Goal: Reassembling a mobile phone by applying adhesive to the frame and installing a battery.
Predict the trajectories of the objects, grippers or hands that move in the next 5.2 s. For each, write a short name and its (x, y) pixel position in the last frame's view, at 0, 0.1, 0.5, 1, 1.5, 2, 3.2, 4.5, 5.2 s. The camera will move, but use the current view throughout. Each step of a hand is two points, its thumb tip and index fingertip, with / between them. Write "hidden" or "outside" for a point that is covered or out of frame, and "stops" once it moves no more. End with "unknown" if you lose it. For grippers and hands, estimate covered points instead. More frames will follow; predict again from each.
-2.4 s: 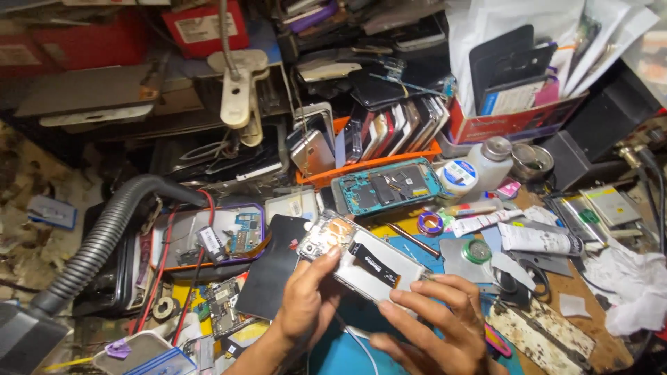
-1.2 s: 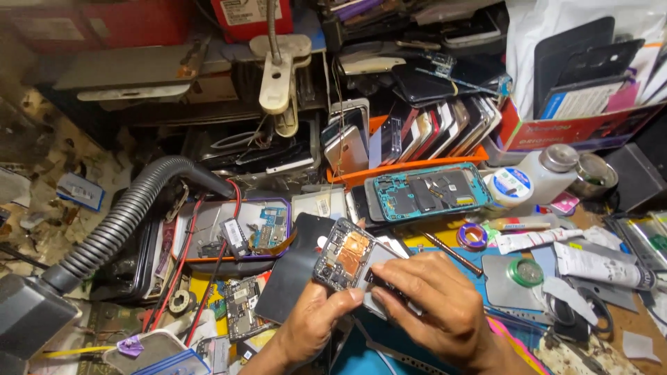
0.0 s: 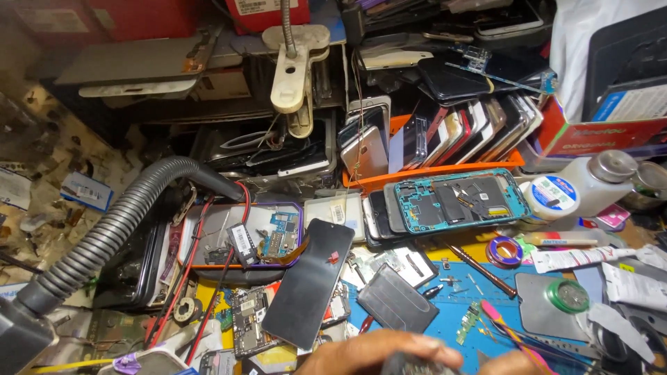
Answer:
opened smartphone with copper shield: (417, 366) (416, 361) (402, 327) (394, 320) stops
right hand: outside outside/(443, 370) (413, 342)/(414, 320) (411, 335)/(403, 308) (410, 333)/(401, 309) (390, 371)/(401, 314) (407, 332)/(426, 334) (404, 334)/(415, 334) (391, 358)/(417, 337)

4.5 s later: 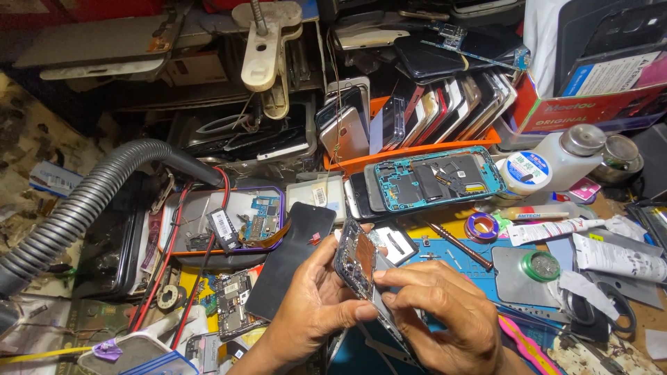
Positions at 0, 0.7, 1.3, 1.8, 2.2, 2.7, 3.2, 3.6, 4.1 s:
left hand: (374, 306)/(368, 229) (372, 304)/(365, 230) (366, 311)/(366, 229) (369, 309)/(370, 230) (373, 315)/(370, 234) (381, 315)/(371, 231) (369, 306)/(357, 220) (375, 310)/(377, 232) (376, 294)/(384, 251)
right hand: (383, 303)/(393, 302) (371, 327)/(395, 305) (370, 329)/(401, 304) (374, 326)/(398, 303) (375, 322)/(398, 327) (381, 331)/(386, 311) (389, 314)/(408, 287) (388, 294)/(397, 243) (385, 288)/(400, 241)

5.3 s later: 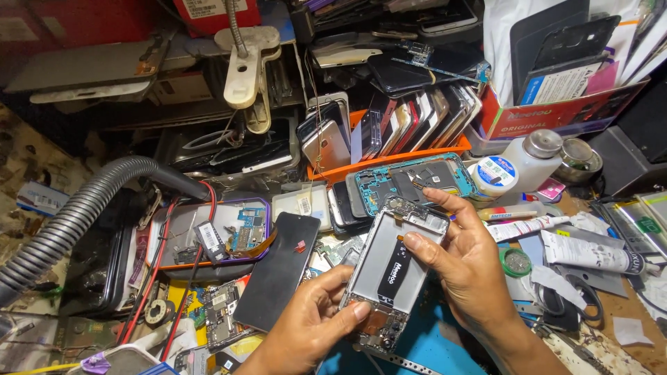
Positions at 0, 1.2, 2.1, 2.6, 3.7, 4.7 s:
opened smartphone with copper shield: (394, 273) (372, 288) (363, 293) (359, 289) (368, 296) (362, 299)
left hand: (369, 304)/(382, 279) (362, 289)/(369, 270) (365, 289)/(365, 264) (364, 291)/(359, 260) (370, 295)/(368, 265) (357, 284)/(364, 265)
right hand: (411, 239)/(427, 193) (371, 289)/(401, 194) (365, 317)/(383, 211) (366, 308)/(382, 204) (372, 279)/(377, 229) (365, 287)/(374, 214)

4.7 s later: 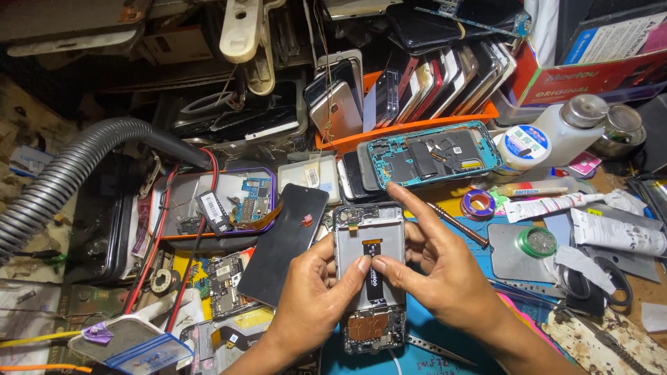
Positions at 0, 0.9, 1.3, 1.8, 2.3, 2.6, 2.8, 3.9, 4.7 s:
opened smartphone with copper shield: (371, 277) (383, 264) (386, 226) (393, 258) (395, 258) (398, 262) stops
left hand: (366, 262)/(374, 241) (362, 264)/(368, 252) (357, 257)/(344, 244) (387, 276)/(383, 255) (385, 276)/(384, 260) (387, 279)/(384, 267) (386, 279)/(382, 267) (389, 284)/(392, 250) (387, 282)/(383, 265)
right hand: (375, 265)/(386, 187) (399, 242)/(391, 222) (402, 239)/(486, 148) (387, 260)/(421, 161) (392, 252)/(430, 156) (394, 249)/(418, 167) (392, 248)/(418, 170) (398, 242)/(430, 162) (404, 235)/(422, 178)

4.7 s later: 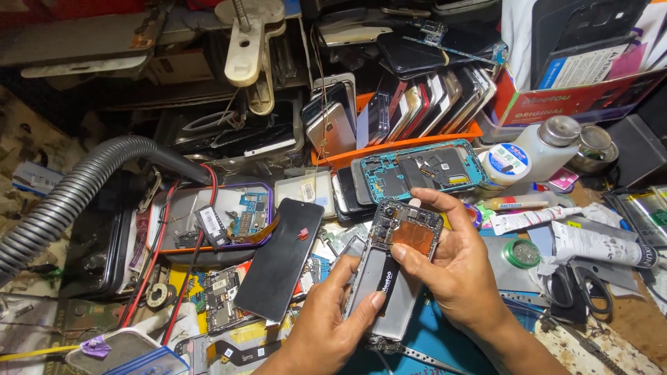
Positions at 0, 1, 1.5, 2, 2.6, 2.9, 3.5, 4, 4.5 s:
opened smartphone with copper shield: (392, 273) (306, 225) (307, 232) (309, 233) (310, 233) (311, 234) (304, 234) (296, 233) (296, 235)
left hand: (380, 293)/(377, 277) (301, 225)/(342, 215) (313, 241)/(344, 217) (311, 240)/(343, 218) (309, 238)/(341, 216) (309, 237)/(343, 218) (301, 229)/(340, 216) (284, 222)/(327, 209) (284, 224)/(324, 210)
right hand: (396, 248)/(412, 193) (382, 260)/(378, 239) (374, 270)/(369, 249) (368, 281)/(371, 257) (364, 284)/(368, 259) (365, 285)/(368, 259) (358, 283)/(351, 267) (350, 287)/(346, 267) (349, 284)/(344, 267)

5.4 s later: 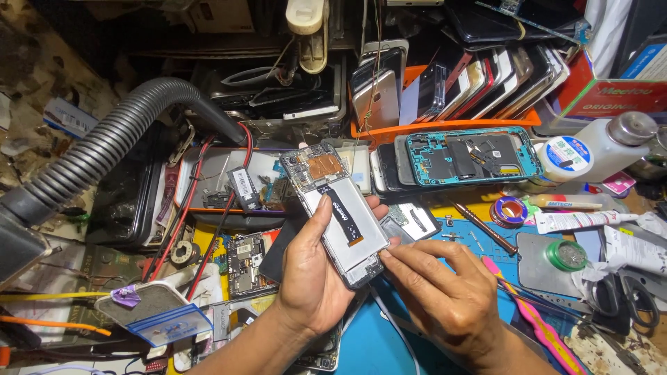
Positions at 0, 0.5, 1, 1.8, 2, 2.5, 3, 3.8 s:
opened smartphone with copper shield: (338, 215) (310, 195) (309, 196) (369, 226) (371, 226) (375, 235) (395, 228) (406, 225)
black phone battery: hidden (394, 256) (430, 221) (391, 236) (377, 244) (378, 254) (395, 245) (406, 243)
left hand: (323, 199)/(367, 193) (318, 190)/(335, 172) (317, 190)/(334, 173) (353, 210)/(398, 209) (385, 232)/(400, 220) (386, 233)/(415, 223) (393, 237)/(404, 221) (402, 257)/(414, 239)
right hand: (393, 273)/(382, 253) (381, 289)/(397, 232) (456, 214)/(449, 214) (416, 254)/(409, 236) (401, 261)/(398, 243) (396, 269)/(423, 261) (413, 257)/(405, 242) (421, 253)/(417, 240)

